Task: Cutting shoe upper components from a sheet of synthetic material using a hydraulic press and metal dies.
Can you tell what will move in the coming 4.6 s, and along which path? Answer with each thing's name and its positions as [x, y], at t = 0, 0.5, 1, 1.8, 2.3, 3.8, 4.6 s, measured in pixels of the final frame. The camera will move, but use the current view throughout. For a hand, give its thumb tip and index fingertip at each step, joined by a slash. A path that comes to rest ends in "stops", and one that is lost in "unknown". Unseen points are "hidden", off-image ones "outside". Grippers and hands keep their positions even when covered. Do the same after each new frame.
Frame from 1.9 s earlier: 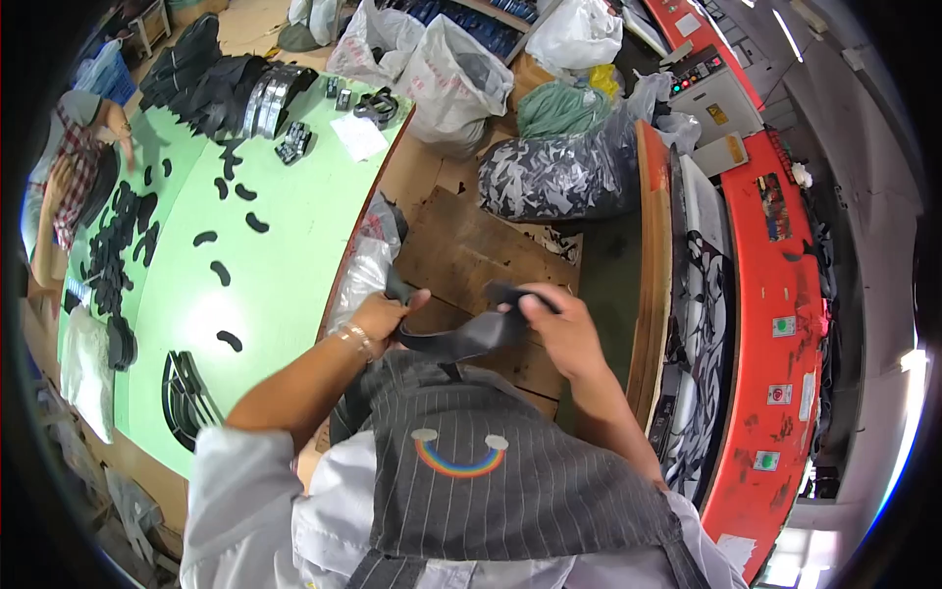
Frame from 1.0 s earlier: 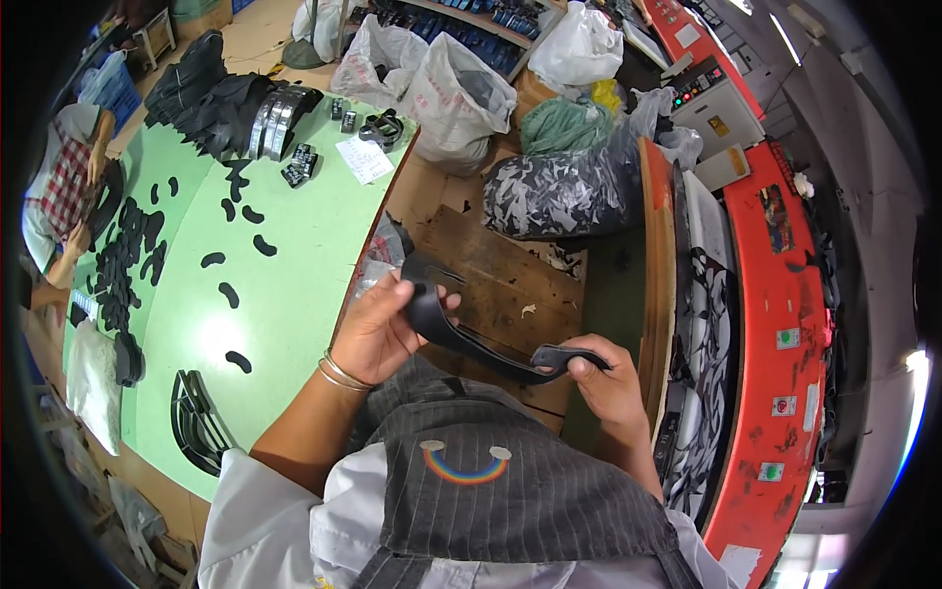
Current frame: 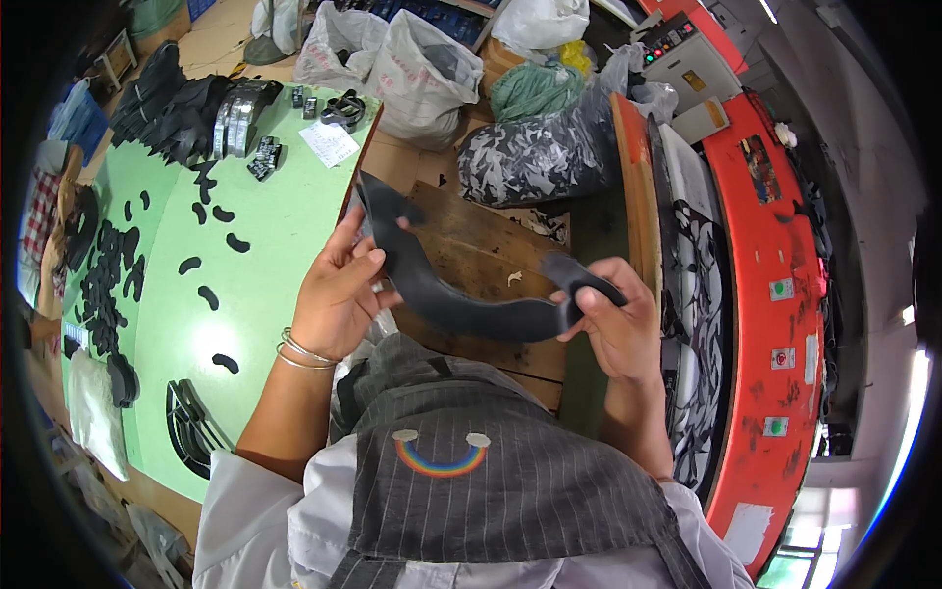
curved black cut piece: [464, 314] [538, 279] [505, 250] [439, 212] [416, 217] [453, 283] [345, 239]
thin curved black cut piece: hidden hidden hidden [511, 246] [493, 238] [513, 300] hidden
left hand: [377, 257]/[383, 204] [529, 267]/[521, 268] [474, 189]/[480, 194] [393, 159]/[418, 157] [360, 177]/[391, 158] [366, 238]/[371, 211] [310, 238]/[323, 239]
right hand: [586, 285]/[578, 273] [560, 210]/[534, 216] [552, 265]/[529, 255] [566, 292]/[552, 242] [580, 294]/[567, 287] [569, 271]/[551, 271] [557, 317]/[547, 291]

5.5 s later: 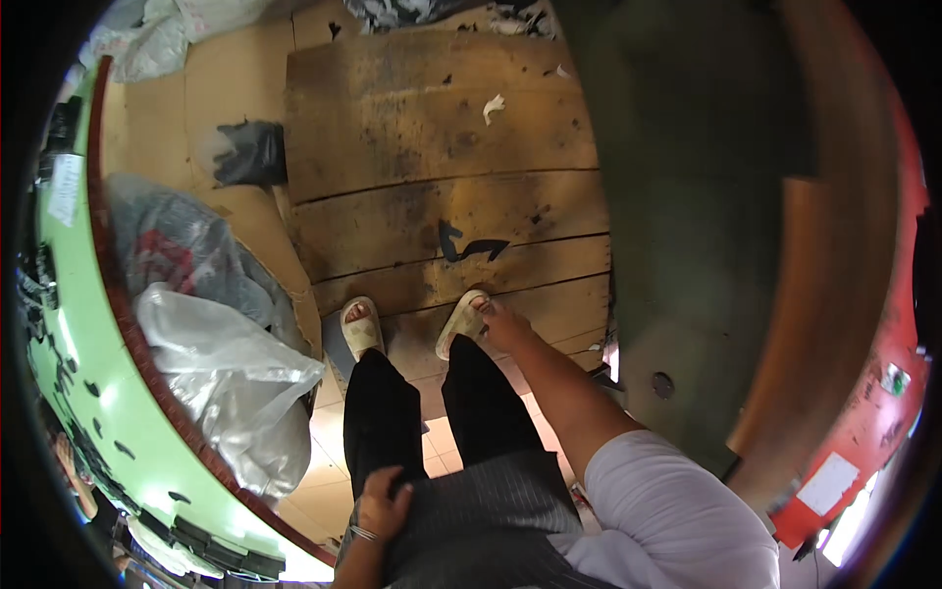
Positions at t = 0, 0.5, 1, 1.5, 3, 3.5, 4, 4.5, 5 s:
thin curved black cut piece: [468, 247] [471, 240] [392, 491] hidden hidden hidden hidden hidden hidden
curved black material strip: hidden hidden hidden hidden [751, 357] [751, 357] [751, 357] [763, 340] [800, 335]
left hand: [408, 488]/[396, 468] [431, 498]/[425, 485] [442, 466]/[409, 425] unknown
right hand: [485, 328]/[488, 320] [489, 266]/[492, 263] [411, 440]/[424, 446] [343, 560]/[341, 529] [735, 539]/[730, 531] [754, 498]/[745, 495] [763, 491]/[748, 491] [803, 447]/[808, 440] [789, 455]/[795, 445]

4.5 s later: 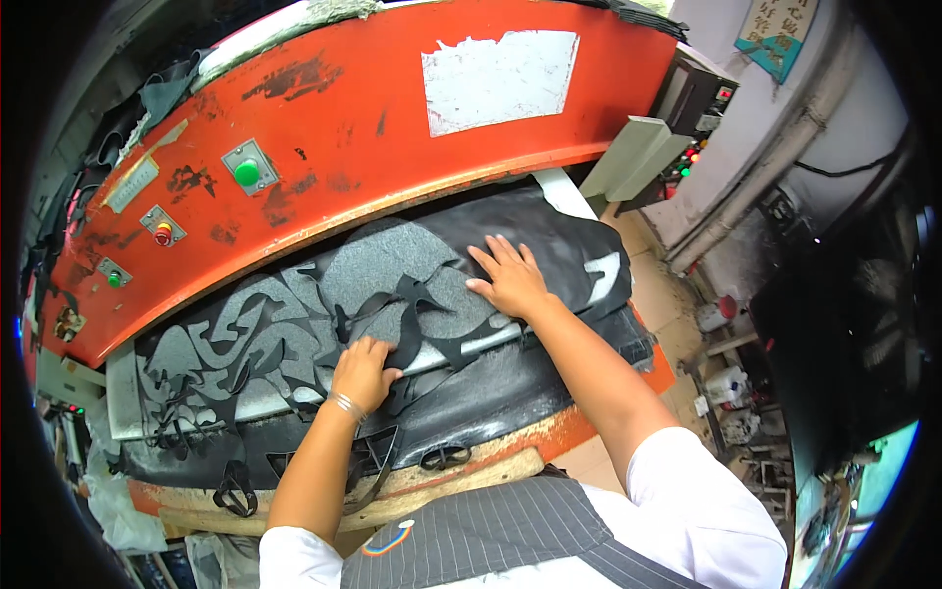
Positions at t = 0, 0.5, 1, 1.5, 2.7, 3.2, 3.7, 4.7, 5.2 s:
curved black material strip: [403, 336] [323, 503] [314, 553] [364, 538] outside hidden hidden hidden hidden
left hand: [396, 373]/[390, 349] [276, 499]/[284, 497] outside/[263, 580] outside outside outside outside unknown
right hand: [467, 286]/[472, 252] [488, 294]/[492, 257] [518, 285]/[522, 250] [299, 554]/[317, 570] [51, 368]/[43, 327] [377, 456]/[356, 439] [402, 443]/[381, 426] [595, 427]/[597, 416] [557, 420]/[560, 405]

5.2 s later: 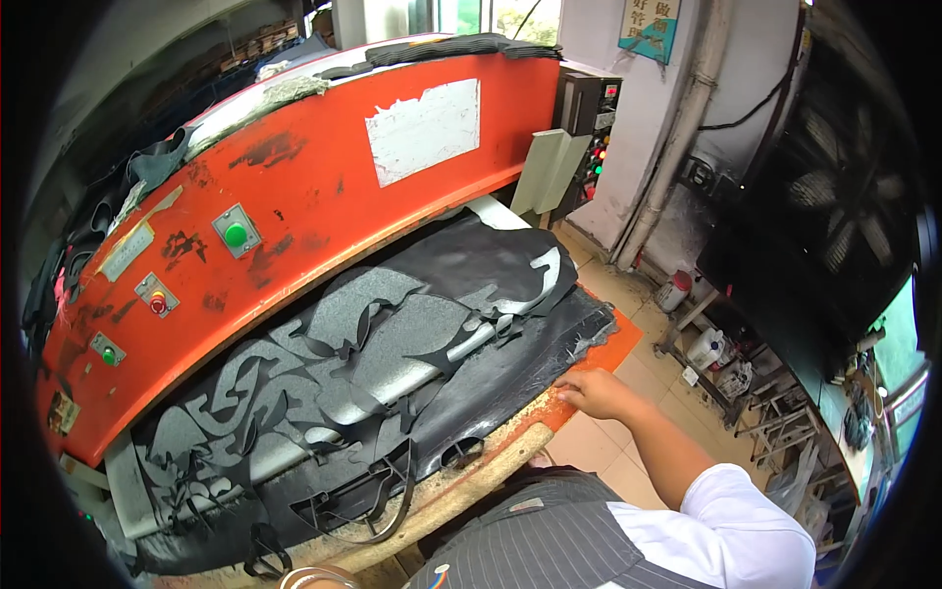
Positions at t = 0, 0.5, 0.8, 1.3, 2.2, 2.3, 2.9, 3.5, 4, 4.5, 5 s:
large arched metal die: [361, 498] [371, 497] [376, 489] [367, 454] [482, 242] [474, 243] [464, 248] [475, 261] [478, 247] stops
black synthetic sheet with cutouts: [339, 361] [339, 361] [339, 361] [339, 361] [339, 361] [339, 361] [339, 361] [402, 380] [360, 377] stops
left hand: outside [422, 520]/[377, 504] [416, 514]/[379, 510] [398, 499]/[349, 488] [411, 246]/[408, 234] [399, 266]/[391, 259] [406, 279]/[401, 274] [404, 281]/[399, 275] [400, 279]/[396, 274] [401, 275]/[397, 271] [408, 274]/[403, 271]
right hand: [560, 397]/[559, 385] [557, 359]/[548, 351] [555, 361]/[543, 356] [584, 365]/[568, 360] [527, 281]/[528, 241] [509, 282]/[518, 246] [498, 274]/[511, 243] [512, 239]/[520, 234] [539, 287]/[531, 250] [542, 293]/[531, 258] [551, 296]/[535, 258]

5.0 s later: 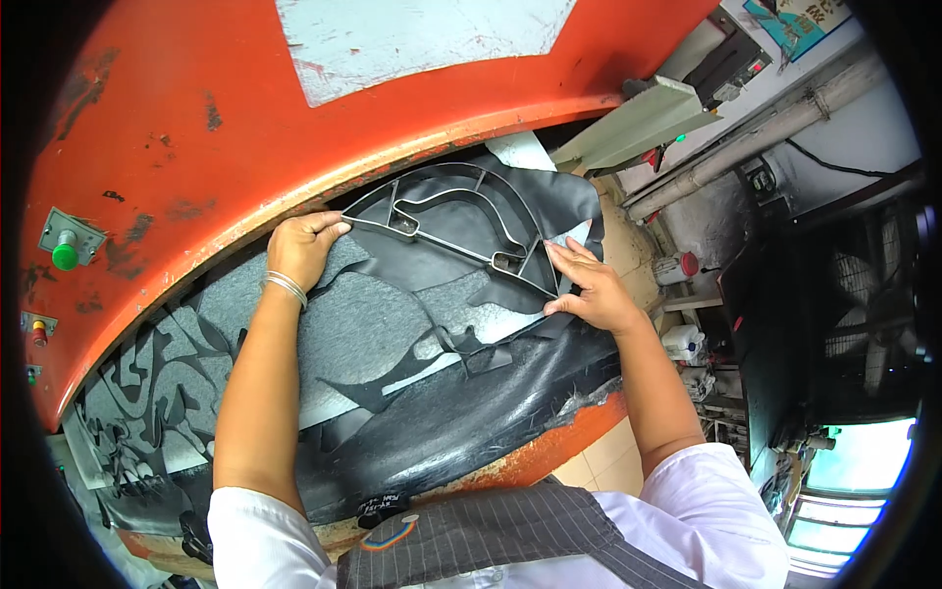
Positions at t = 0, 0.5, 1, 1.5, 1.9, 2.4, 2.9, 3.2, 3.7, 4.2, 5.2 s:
large arched metal die: [456, 225] [503, 260] [503, 260] [503, 260] [503, 260] [432, 195] [628, 348] [527, 412] [502, 437] [494, 435] [483, 421]
small curved metal die: [196, 537] [196, 537] [196, 537] [196, 537] [196, 537] [196, 537] [196, 537] [196, 537] [196, 537] [200, 543] [451, 256]
left hand: [343, 227]/[337, 218] [181, 399]/[157, 369] unknown
right hand: [548, 317]/[546, 250] [562, 336]/[591, 271] [72, 382]/[62, 337] [377, 481]/[363, 446] [406, 462]/[392, 436] [456, 255]/[469, 236] [658, 398]/[666, 389] [599, 450]/[605, 435] [559, 482]/[565, 464] [432, 543]/[424, 519] [465, 288]/[484, 232]

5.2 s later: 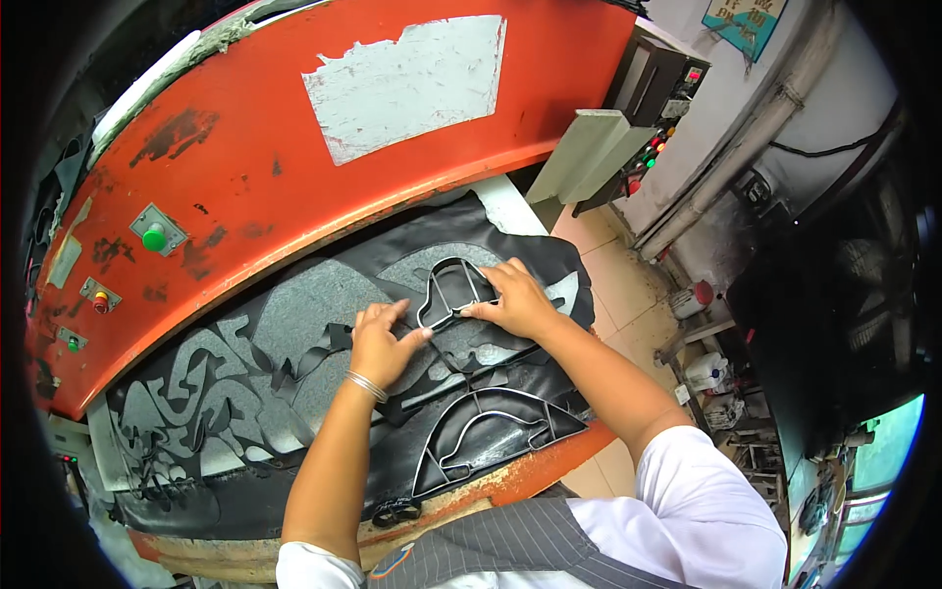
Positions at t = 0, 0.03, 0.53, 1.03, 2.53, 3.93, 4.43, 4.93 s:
small curved metal die: [453, 292] [453, 291] [460, 278] [494, 254] [524, 252] [529, 259] [518, 275] hidden
left hand: [419, 328]/[403, 300] [426, 335]/[408, 304] [427, 326]/[413, 309] [419, 329]/[406, 308] [420, 326]/[408, 308] [516, 323]/[508, 305] [240, 390]/[212, 366] unknown
right hand: [465, 316]/[480, 273] [466, 314]/[479, 271] [492, 307]/[489, 262] [522, 285]/[533, 275] [554, 241]/[561, 233] [544, 287]/[556, 263] [529, 343]/[553, 293] [121, 389]/[117, 357]

